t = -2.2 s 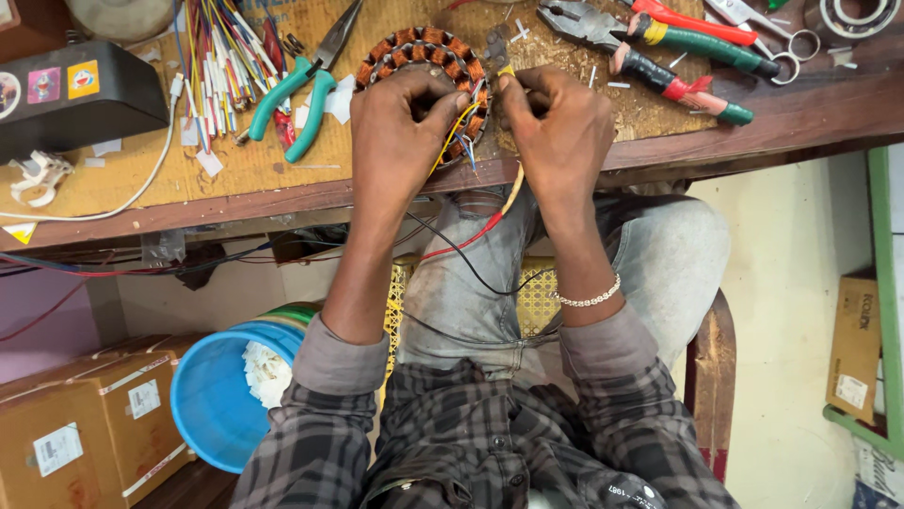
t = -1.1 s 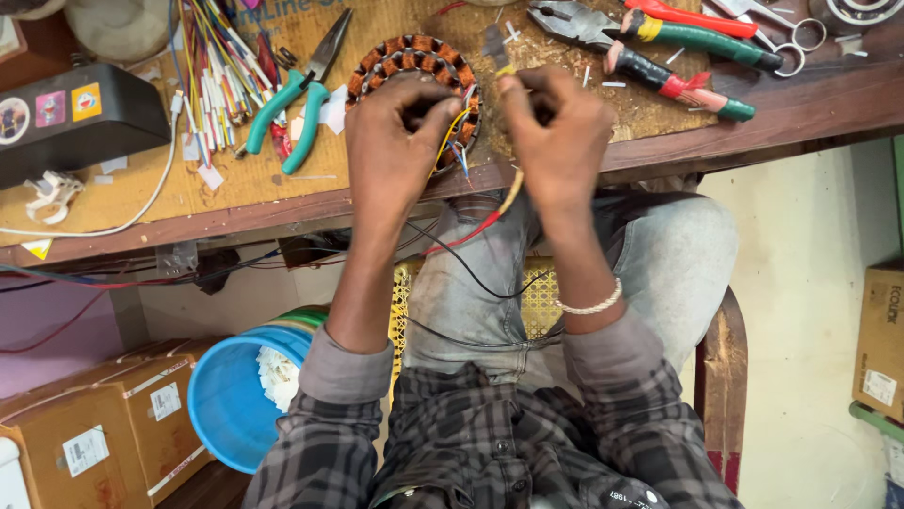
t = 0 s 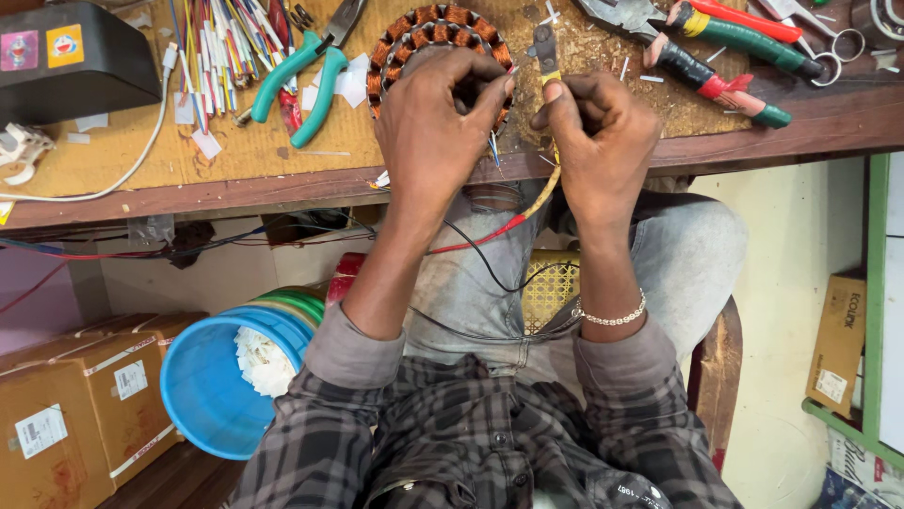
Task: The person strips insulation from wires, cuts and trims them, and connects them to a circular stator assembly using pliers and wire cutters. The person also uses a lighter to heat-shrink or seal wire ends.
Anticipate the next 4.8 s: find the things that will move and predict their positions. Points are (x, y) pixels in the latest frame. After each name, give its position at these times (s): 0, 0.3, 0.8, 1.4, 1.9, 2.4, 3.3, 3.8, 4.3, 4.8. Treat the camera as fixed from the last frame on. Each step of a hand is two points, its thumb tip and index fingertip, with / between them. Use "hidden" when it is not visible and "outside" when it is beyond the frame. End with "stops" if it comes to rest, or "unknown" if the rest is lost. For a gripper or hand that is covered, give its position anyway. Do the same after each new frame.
left hand: (509, 81)/(492, 73) (508, 80)/(491, 72) (508, 80)/(491, 75) (506, 80)/(489, 76) (506, 80)/(489, 75) (506, 81)/(489, 76) (507, 79)/(486, 78) (509, 81)/(486, 79) (507, 78)/(486, 79) (506, 83)/(464, 54)

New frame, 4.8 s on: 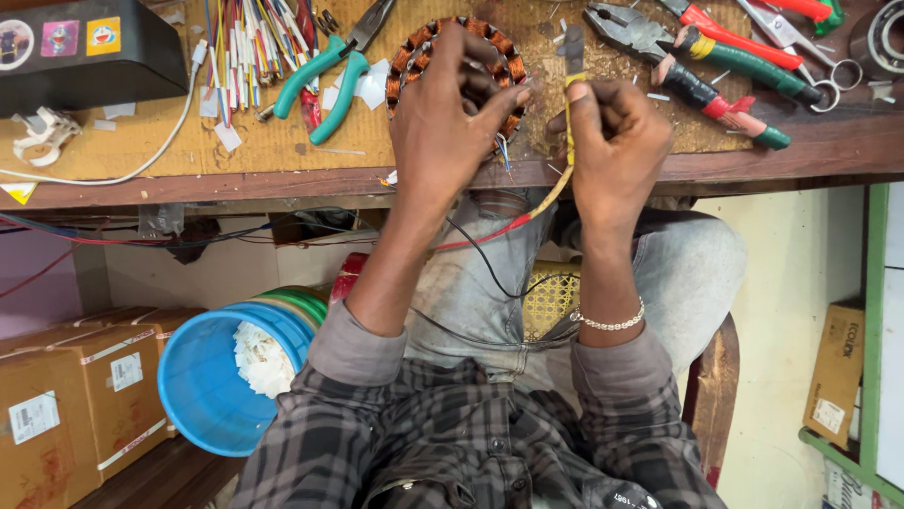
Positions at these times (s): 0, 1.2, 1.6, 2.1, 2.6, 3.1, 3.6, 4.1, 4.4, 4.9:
copper-wound circular stator with lead wires: (456, 88) (475, 78) (481, 76) (478, 80) (480, 81) (489, 77) (476, 81) (474, 77) stops
yellow-taped electrode tool with red cable: (575, 81) (635, 63) (623, 75) (638, 66) (621, 73) (621, 80) (603, 94) (585, 107) (581, 109) (579, 111)
left hand: (524, 87)/(485, 59) (527, 114)/(518, 93) (528, 125)/(522, 97) (493, 183)/(494, 25) (539, 111)/(514, 76) (515, 117)/(522, 83) (532, 115)/(525, 86) (532, 105)/(525, 86) stops
right hand: (581, 86)/(575, 96) (630, 76)/(634, 73) (620, 90)/(622, 81) (629, 82)/(636, 70) (614, 83)/(621, 80) (614, 93)/(620, 77) (599, 109)/(600, 97) (587, 115)/(583, 119) (582, 115)/(580, 120) (580, 118)/(578, 122)

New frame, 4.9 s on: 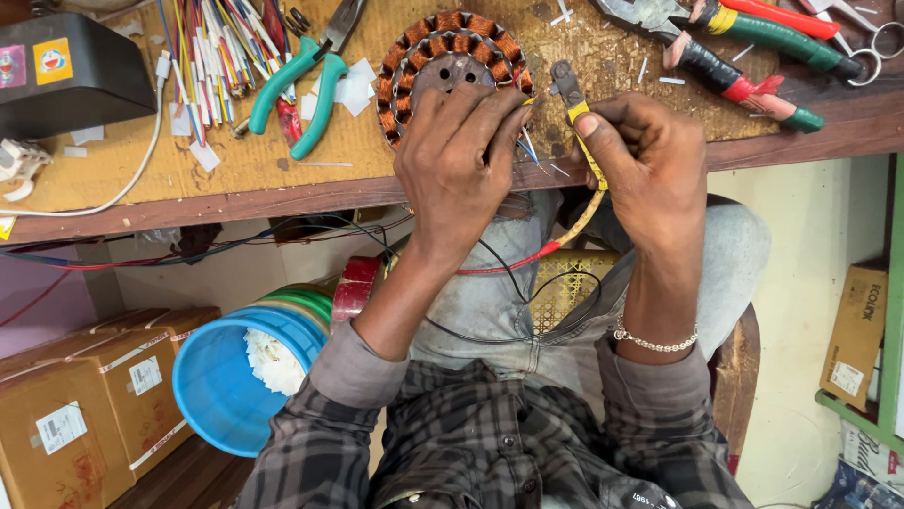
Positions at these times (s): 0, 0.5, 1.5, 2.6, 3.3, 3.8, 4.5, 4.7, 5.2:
yellow-taped electrode tool with red cable: (579, 112) (578, 110) (577, 112) (575, 110) (575, 111) (573, 111) (627, 84) (630, 79) (647, 69)
left hand: (522, 110)/(513, 92) (523, 111)/(513, 95) (526, 111)/(516, 96) (526, 111)/(517, 93) (524, 111)/(513, 96) (522, 112)/(512, 97) (522, 164)/(525, 135) (533, 166)/(542, 140) (544, 142)/(535, 121)
right hand: (580, 120)/(578, 124) (583, 118)/(578, 123) (581, 120)/(576, 125) (581, 119)/(575, 125) (579, 119)/(574, 125) (577, 118)/(575, 130) (629, 93)/(624, 94) (632, 88)/(626, 89) (652, 76)/(642, 83)

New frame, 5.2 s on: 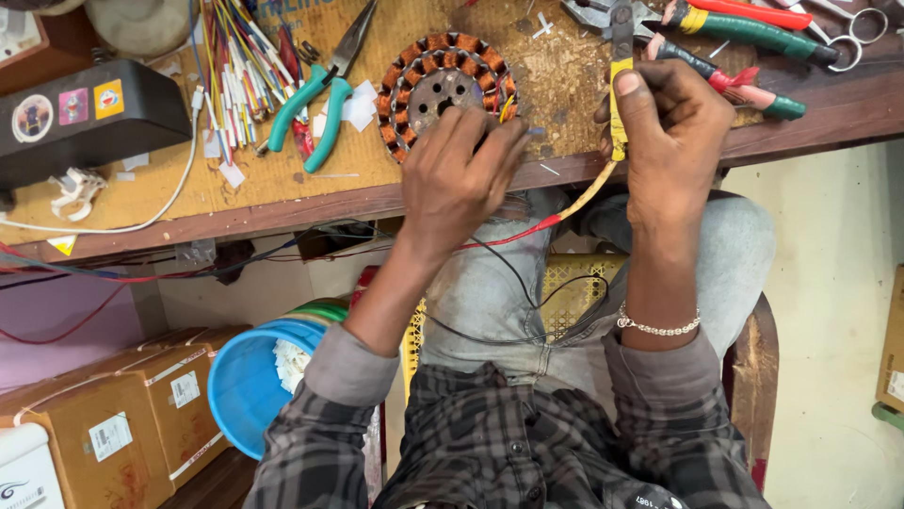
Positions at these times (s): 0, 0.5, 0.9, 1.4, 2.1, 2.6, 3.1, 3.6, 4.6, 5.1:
copper-wound circular stator with lead wires: (446, 102) (437, 93) (438, 84) (439, 87) (437, 91) stops
yellow-taped electrode tool with red cable: (621, 68) (604, 85) (594, 101) (585, 102) (584, 106) stops
left hand: (528, 141)/(516, 121) (522, 116)/(510, 99) (520, 107)/(507, 92) (522, 110)/(509, 96) (519, 112)/(506, 98) stops
right hand: (626, 74)/(619, 81) (603, 93)/(605, 93) (600, 105)/(601, 103) (592, 109)/(592, 110) (589, 111)/(592, 113) (588, 111)/(591, 115) (588, 110)/(590, 111) (588, 109)/(590, 108) (587, 111)/(589, 112) (584, 111)/(585, 119)

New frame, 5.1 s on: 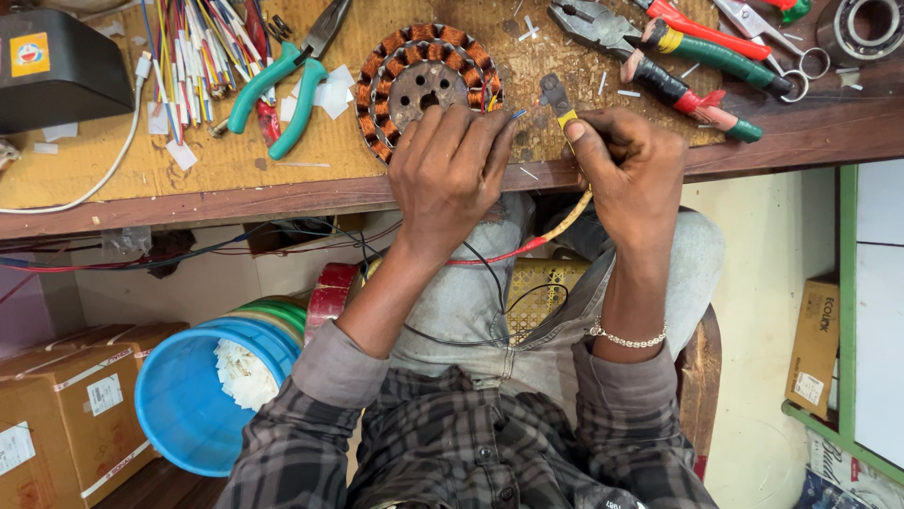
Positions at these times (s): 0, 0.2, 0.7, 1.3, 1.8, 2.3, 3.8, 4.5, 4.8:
yellow-taped electrode tool with red cable: (568, 119) (567, 119) (566, 119) (564, 121) (591, 105) (609, 100) (613, 86) (552, 50) (552, 65)
right hand: (574, 125)/(573, 133) (572, 126)/(574, 135) (572, 125)/(574, 131) (572, 128)/(576, 128) (596, 112)/(591, 116) (609, 110)/(606, 106) (615, 95)/(612, 93) (553, 58)/(554, 56) (557, 71)/(556, 74)

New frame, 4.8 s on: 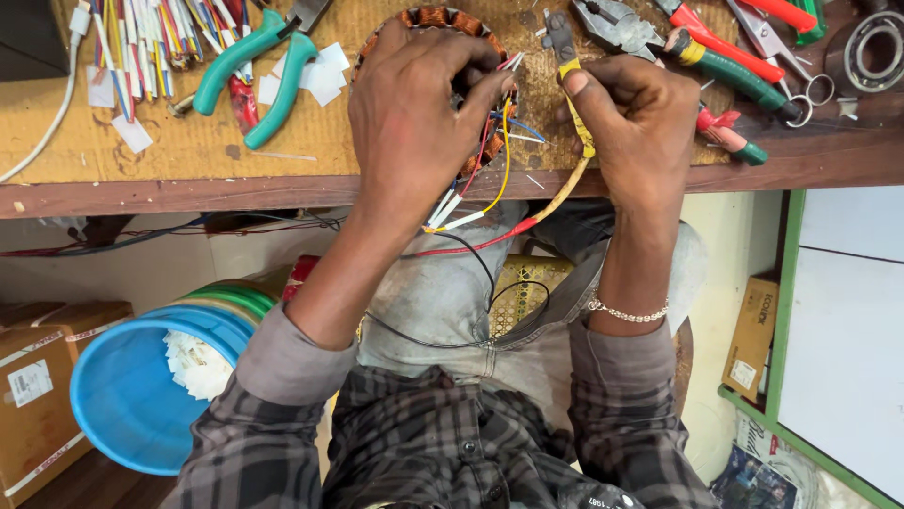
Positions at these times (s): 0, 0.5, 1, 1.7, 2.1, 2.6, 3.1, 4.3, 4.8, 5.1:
yellow-taped electrode tool with red cable: (569, 69) (559, 68) (554, 69) (551, 69) (550, 69) (552, 69) (549, 68) stops
left hand: (505, 80)/(485, 58) (502, 80)/(483, 67) (499, 81)/(483, 68) (500, 80)/(485, 70) (498, 81)/(484, 69) (499, 82)/(482, 71) (496, 81)/(480, 70) stops
right hand: (574, 76)/(571, 79) (564, 76)/(559, 74) (559, 79)/(554, 79) (557, 78)/(551, 79) (556, 77)/(551, 78) (556, 77)/(553, 78) (553, 79)/(551, 80) (550, 73)/(548, 70) stops

